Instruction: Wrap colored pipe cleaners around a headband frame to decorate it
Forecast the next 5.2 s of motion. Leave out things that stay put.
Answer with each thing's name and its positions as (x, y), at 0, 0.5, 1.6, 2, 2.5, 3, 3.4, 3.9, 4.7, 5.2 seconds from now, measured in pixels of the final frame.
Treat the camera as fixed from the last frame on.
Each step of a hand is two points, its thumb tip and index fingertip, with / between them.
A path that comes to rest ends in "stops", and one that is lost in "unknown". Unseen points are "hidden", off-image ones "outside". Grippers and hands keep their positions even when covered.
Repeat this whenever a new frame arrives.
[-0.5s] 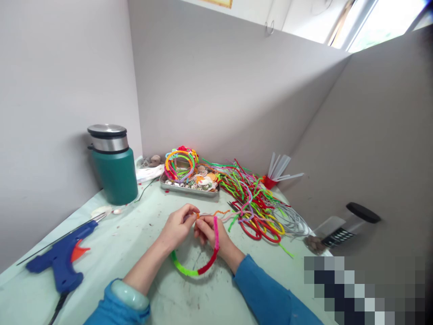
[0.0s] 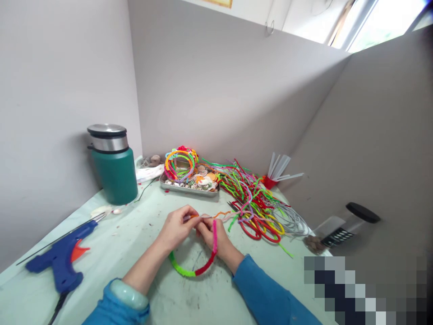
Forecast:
headband wrapped in green, red and pink: (194, 274) (192, 272) (193, 274) (194, 270) (192, 269) (192, 272) (187, 299) (188, 286) (186, 290) (190, 291)
orange pipe cleaner: (218, 214) (221, 208) (228, 210) (223, 219) (225, 219) (207, 215) (206, 220) (203, 215) (210, 209) (209, 210)
left hand: (199, 218)/(198, 220) (196, 214)/(196, 218) (193, 219)/(197, 223) (192, 215)/(195, 221) (192, 216)/(193, 222) (195, 217)/(195, 222) (204, 232)/(203, 234) (198, 227)/(196, 228) (196, 229)/(196, 231) (202, 230)/(199, 233)
right hand: (197, 222)/(196, 234) (203, 215)/(201, 213) (208, 216)/(205, 212) (205, 223)/(197, 222) (210, 220)/(201, 219) (213, 211)/(210, 208) (210, 212)/(209, 210) (209, 210)/(206, 211) (203, 217)/(205, 225) (206, 215)/(205, 215)

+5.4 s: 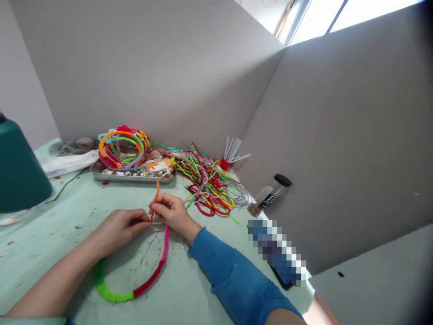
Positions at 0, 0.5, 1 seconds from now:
headband wrapped in green, red and pink: (133, 294) (135, 291) (139, 282)

